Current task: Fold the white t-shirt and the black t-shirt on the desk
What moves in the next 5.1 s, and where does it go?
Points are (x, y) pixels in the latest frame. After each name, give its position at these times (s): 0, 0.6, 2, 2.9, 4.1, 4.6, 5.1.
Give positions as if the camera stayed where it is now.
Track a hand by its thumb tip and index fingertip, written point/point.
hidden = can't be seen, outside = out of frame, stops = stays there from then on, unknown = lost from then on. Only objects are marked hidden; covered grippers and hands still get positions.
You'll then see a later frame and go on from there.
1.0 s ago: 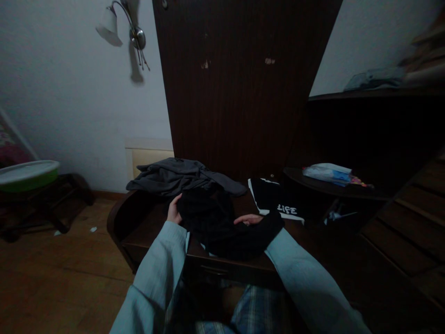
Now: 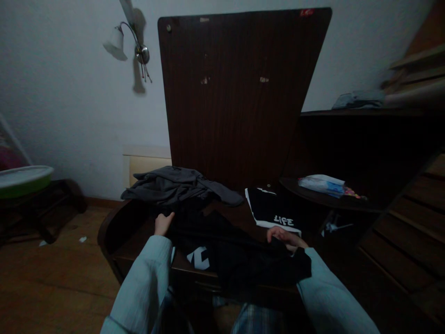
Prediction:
black t-shirt with large white logo: (233, 252) (236, 262) (227, 256) (240, 268) (230, 268) (229, 259) (229, 259)
left hand: (175, 214)/(170, 214) (197, 230)/(198, 215) (198, 220)/(195, 217) (231, 229)/(233, 230) unknown
right hand: (279, 236)/(270, 241) (267, 254)/(256, 251) (271, 213)/(263, 207) (256, 208)/(254, 202) (228, 235)/(224, 228) (251, 211)/(247, 213) (249, 207)/(245, 208)

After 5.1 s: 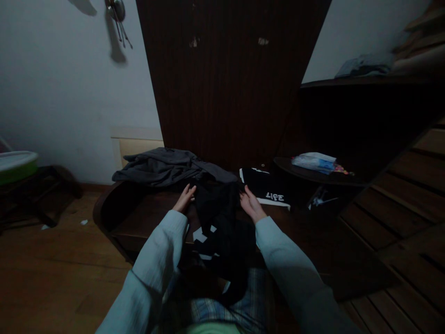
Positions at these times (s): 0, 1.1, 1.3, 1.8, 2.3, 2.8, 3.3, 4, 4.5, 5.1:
black t-shirt with large white logo: (222, 232) (219, 235) (218, 235) (222, 235) (217, 228) (216, 230) (215, 233) (216, 235) (209, 237) (209, 237)
right hand: (242, 185)/(239, 187) (220, 211)/(220, 204) (221, 214)/(219, 201) (235, 201)/(235, 202) (248, 193)/(247, 192) (236, 206)/(234, 203) (247, 198)/(245, 192) (267, 190)/(270, 186) (225, 217)/(226, 201) (239, 233)/(237, 213)

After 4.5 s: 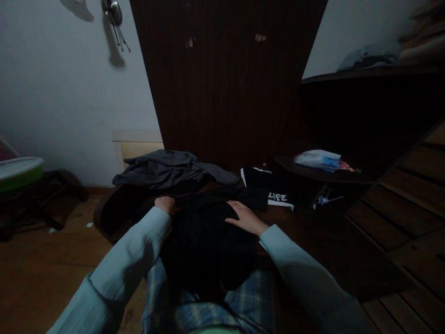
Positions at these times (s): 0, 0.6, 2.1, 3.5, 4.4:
left hand: (185, 210)/(174, 208) (184, 208)/(174, 199) (200, 213)/(196, 200) (171, 205)/(170, 198) unknown
right hand: (226, 219)/(227, 203) (241, 236)/(238, 215) (216, 213)/(218, 201) (193, 212)/(190, 203) (209, 214)/(202, 206)

